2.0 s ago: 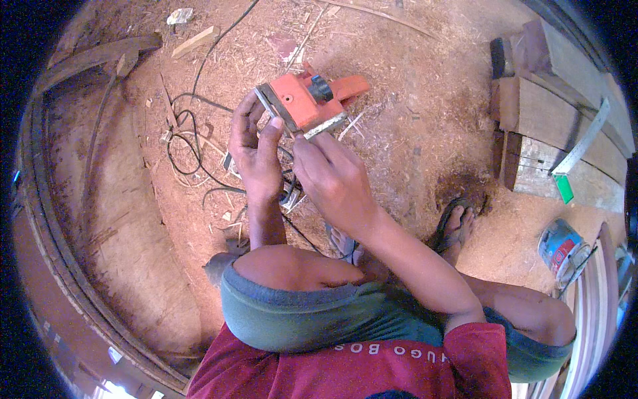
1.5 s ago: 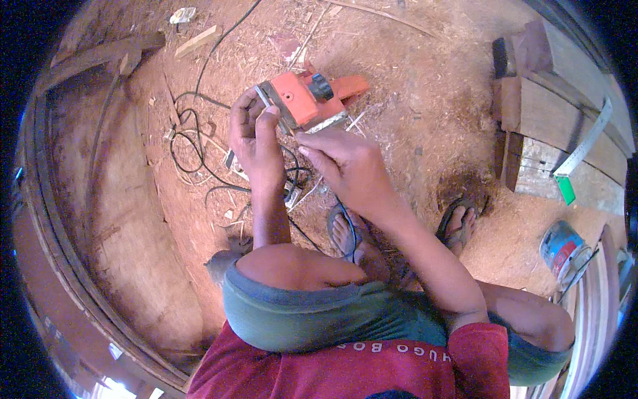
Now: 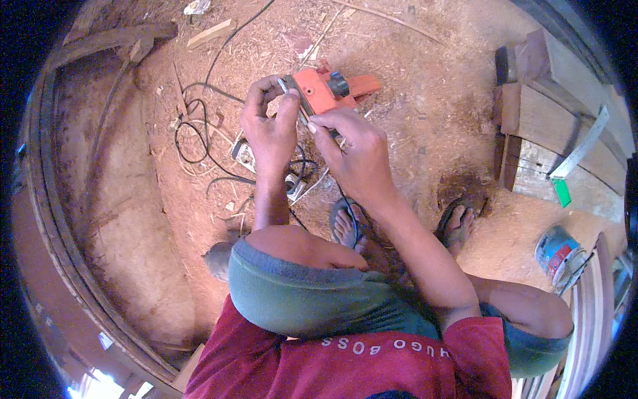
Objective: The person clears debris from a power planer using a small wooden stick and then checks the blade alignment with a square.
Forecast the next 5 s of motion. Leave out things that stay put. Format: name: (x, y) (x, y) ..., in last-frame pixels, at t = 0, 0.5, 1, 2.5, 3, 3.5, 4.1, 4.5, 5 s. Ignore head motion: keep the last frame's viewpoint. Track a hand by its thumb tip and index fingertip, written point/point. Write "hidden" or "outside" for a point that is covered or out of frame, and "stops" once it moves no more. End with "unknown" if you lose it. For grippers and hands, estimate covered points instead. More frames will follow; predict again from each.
orange electric planer: (324, 92) (327, 95) (317, 88) (328, 102) (330, 101) (330, 94) (339, 102) stops
left hand: (291, 93)/(282, 82) (290, 96)/(282, 83) (290, 88)/(285, 77) (283, 80)/(279, 71) (286, 85)/(281, 74) stops
right hand: (317, 130)/(318, 124) (318, 133)/(315, 122) (311, 118)/(310, 111) (324, 150)/(323, 144) (317, 143)/(318, 140) (307, 123)/(307, 126) (308, 131)/(306, 148) (306, 122)/(300, 137) (308, 119)/(300, 133)

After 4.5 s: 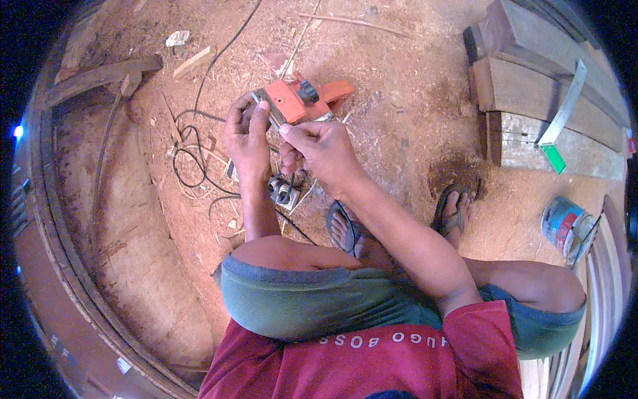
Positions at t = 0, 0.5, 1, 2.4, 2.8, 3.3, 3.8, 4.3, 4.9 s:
orange electric planer: (295, 103) (299, 102) (298, 103) (283, 95) (286, 92) (304, 107) (296, 104) stops
small wooden stick: (276, 120) (277, 120) (281, 125) (277, 122) (278, 120) (315, 47) (357, 76) (391, 68) (434, 60)
left hand: (262, 104)/(255, 95) (263, 103)/(256, 95) (264, 105)/(259, 97) (263, 101)/(264, 93) (264, 103)/(262, 93) (263, 107)/(259, 98) (258, 83)/(252, 69) (335, 44)/(339, 24) (414, 80)/(419, 60)
right hand: (283, 131)/(280, 145) (285, 128)/(280, 142) (287, 134)/(285, 142) (299, 128)/(285, 111) (299, 130)/(286, 115) (349, 42)/(338, 51) (347, 49)/(351, 57) (362, 24)/(375, 13) (441, 76)/(448, 74)

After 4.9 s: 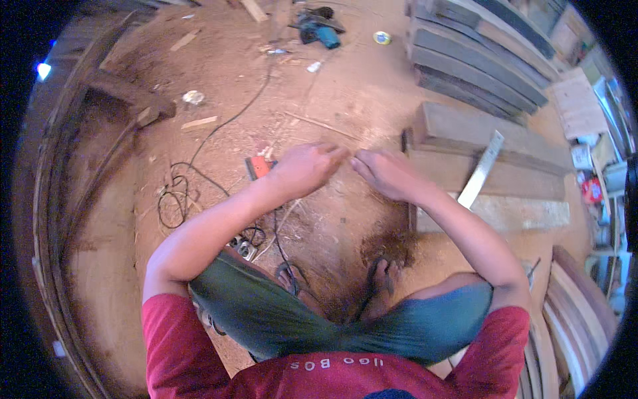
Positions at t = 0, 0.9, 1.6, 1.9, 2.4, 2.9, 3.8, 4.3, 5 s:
small wooden stick: (350, 154) (403, 205) (428, 233) (427, 231) (429, 233) (431, 236) hidden hidden hidden
metal try square with green handle: (480, 175) (479, 187) (503, 256) (506, 243) (504, 237) (507, 237) (505, 204) hidden hidden
hatchet with dark steel head: hidden hidden hidden hidden hidden hidden hidden (41, 133) (49, 122)
left hand: (335, 166)/(341, 154) (404, 210)/(400, 210) (429, 235)/(429, 242) (428, 235)/(429, 244) (431, 234)/(431, 246) (432, 237)/(432, 246) (430, 228)/(426, 230) (436, 158)/(432, 157) (47, 138)/(56, 134)
right hand: (351, 163)/(361, 162) (484, 155)/(498, 152) (446, 232)/(451, 228) (440, 230)/(443, 225) (439, 230)/(443, 228) (439, 233)/(441, 231) (459, 213)/(455, 198) (440, 201)/(439, 189) (458, 174)/(457, 154)

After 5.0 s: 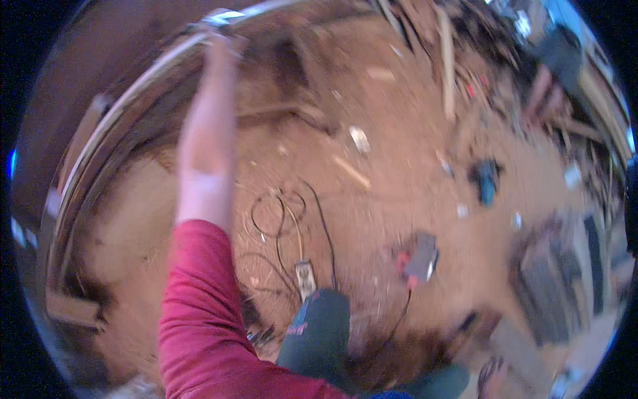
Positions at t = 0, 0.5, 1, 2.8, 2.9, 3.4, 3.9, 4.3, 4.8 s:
hatchet with dark steel head: (221, 19) outside (529, 303) (459, 392) (448, 388) (454, 389) (453, 390) (456, 389) (447, 388)
left hand: (205, 30)/(217, 37) (191, 13)/(200, 12) (469, 270)/(471, 250) (429, 374)/(428, 372) stops
right hand: (485, 365)/(495, 354) (480, 398)/(486, 394) (537, 299)/(513, 285) (446, 395)/(452, 396) (444, 393)/(450, 395) (443, 393)/(450, 395) (444, 392)/(449, 395) (446, 393)/(454, 395) (439, 393)/(447, 396)

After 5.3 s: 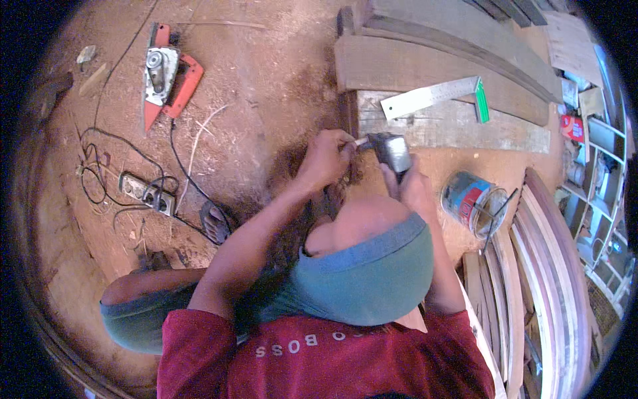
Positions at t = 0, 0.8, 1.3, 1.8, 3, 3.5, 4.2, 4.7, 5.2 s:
orange electric planer: (165, 78) (165, 78) (165, 78) (165, 78) (165, 78) (165, 78) (162, 76) (154, 91) (144, 118)
small wooden stick: (360, 142) (360, 137) (359, 138) (359, 140) (333, 130) (321, 80) (297, 56) (213, 40) (123, 133)
hatchet with dark steel head: (390, 152) (394, 148) (393, 149) (394, 152) (398, 166) (392, 168) (379, 174) stops
left hand: (351, 140)/(350, 138) (350, 142)/(349, 139) (352, 141)/(350, 140) (355, 145)/(353, 143) (338, 113)/(338, 109) (326, 56)/(319, 51) (169, 17)/(156, 11) (139, 73)/(133, 56) (146, 145)/(113, 123)
right hand: (387, 160)/(409, 157) (388, 162)/(410, 157) (387, 164)/(409, 160) (384, 167)/(406, 165) (401, 193)/(410, 178) (329, 89)/(325, 76) (294, 60)/(293, 62) (215, 48)/(221, 49) (134, 144)/(134, 135)

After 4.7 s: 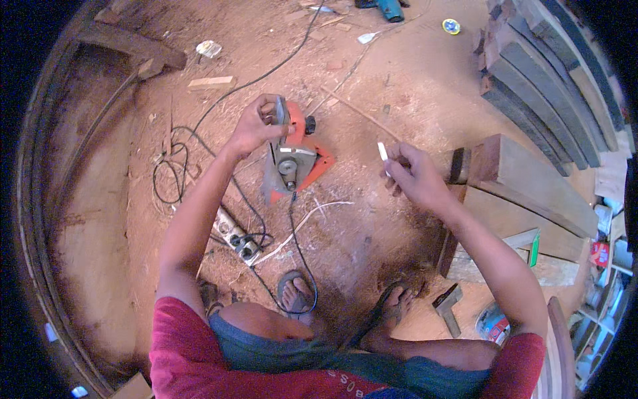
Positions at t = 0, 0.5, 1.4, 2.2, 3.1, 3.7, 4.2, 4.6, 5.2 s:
orange electric planer: (294, 155) (278, 178) (282, 175) (280, 176) (279, 176) (278, 176) (273, 173) (277, 173) (272, 177)
small wooden stick: (384, 155) (275, 193) hidden (274, 209) (272, 206) hidden hidden hidden hidden
left hand: (293, 131)/(285, 104) (280, 209)/(254, 167) (273, 201)/(246, 163) (279, 201)/(248, 161) (276, 206)/(248, 167) stops
right hand: (386, 165)/(386, 166) (285, 212)/(286, 203) (269, 224)/(274, 213) (281, 224)/(283, 216) (277, 214)/(278, 209) (274, 207)/(277, 204) (281, 213)/(279, 198) (283, 218)/(277, 204) (281, 207)/(267, 189)

